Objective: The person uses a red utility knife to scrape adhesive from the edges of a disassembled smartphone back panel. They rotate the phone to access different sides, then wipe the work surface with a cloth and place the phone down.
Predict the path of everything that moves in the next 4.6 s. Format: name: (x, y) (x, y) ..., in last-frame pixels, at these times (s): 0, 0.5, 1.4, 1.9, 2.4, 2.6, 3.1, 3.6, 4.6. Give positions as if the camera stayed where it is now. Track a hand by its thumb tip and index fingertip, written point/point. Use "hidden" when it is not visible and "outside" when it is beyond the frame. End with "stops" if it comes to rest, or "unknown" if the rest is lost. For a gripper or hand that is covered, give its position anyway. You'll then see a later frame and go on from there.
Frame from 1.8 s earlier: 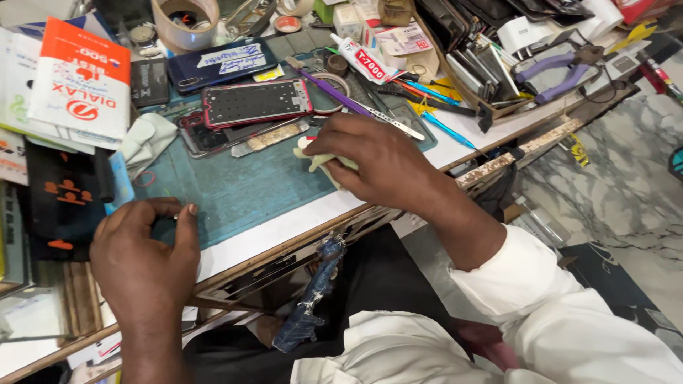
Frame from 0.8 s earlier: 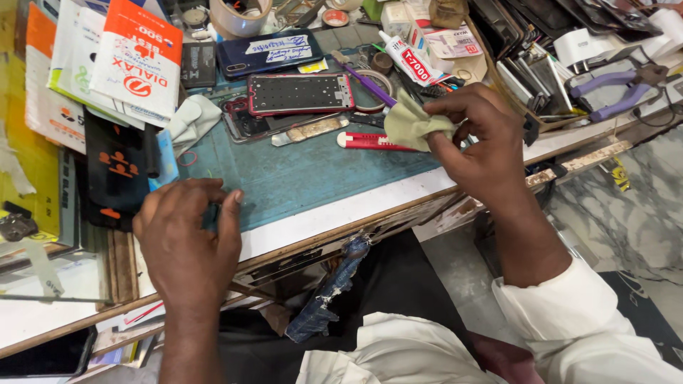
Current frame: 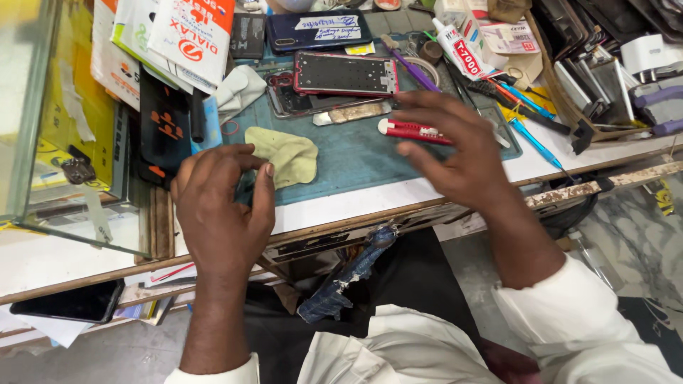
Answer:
dark smartphone with glossy screen: (68, 302) (68, 302) (81, 296) (29, 326) (103, 318) (115, 307) (105, 306) (66, 318) (46, 307)
left hand: (264, 171)/(257, 170) (278, 226)/(266, 227) (91, 251)/outside (6, 282)/outside (127, 289)/(38, 316) (143, 278)/(46, 306) (134, 275)/(37, 296) (85, 277)/outside (49, 285)/(36, 283)
right hand: (401, 147)/(400, 115) (411, 149)/(415, 130) (401, 155)/(403, 138) (399, 158)/(401, 141) (402, 154)/(406, 140) (403, 151)/(407, 139) (404, 152)/(408, 140) (406, 151)/(409, 141) (399, 159)/(402, 150)

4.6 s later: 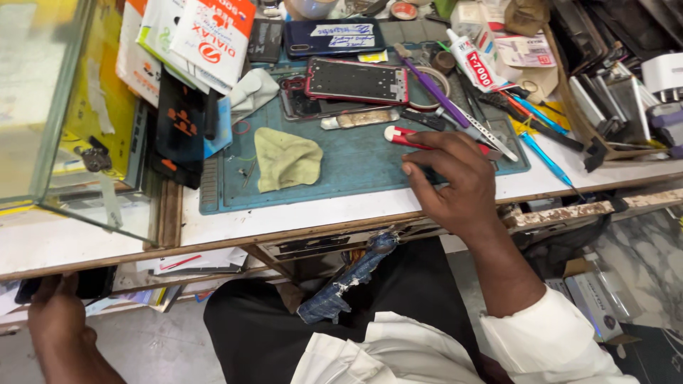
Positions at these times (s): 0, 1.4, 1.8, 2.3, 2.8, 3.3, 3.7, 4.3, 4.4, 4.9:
red utility knife: (422, 140) (433, 143) (463, 123) (587, 87) (601, 97) (592, 93) (533, 79) (496, 104) (492, 109) (492, 109)
left hand: (71, 265)/(59, 262) (270, 243)/(264, 240) (309, 190)/(286, 148) (297, 186)/(279, 154) (299, 186)/(283, 159) (300, 185)/(283, 157) (300, 185)/(283, 158) (300, 185)/(284, 159) (300, 186)/(285, 159) (307, 183)/(290, 157)
right hand: (406, 166)/(409, 158) (454, 156)/(451, 137) (476, 142)/(482, 112) (565, 94)/(569, 76) (611, 85)/(578, 95) (608, 76)/(579, 78) (512, 83)/(510, 94) (480, 119)/(486, 110) (467, 146)/(470, 138) (464, 158)/(463, 150)

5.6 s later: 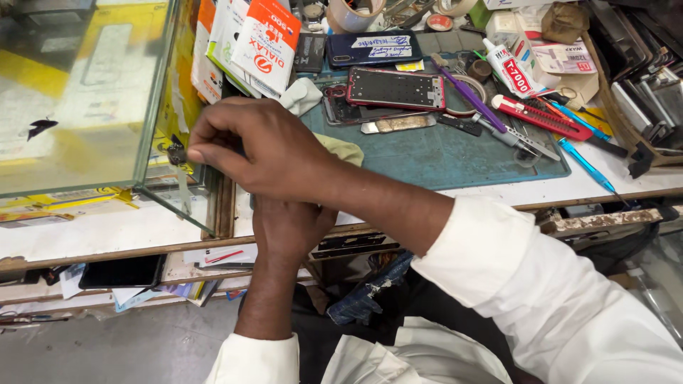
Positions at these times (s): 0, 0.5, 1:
left hand: (333, 194)/(315, 164) (344, 183)/(330, 160) (327, 189)/(312, 161)
right hand: (202, 155)/(214, 146) (392, 144)/(397, 138) unknown

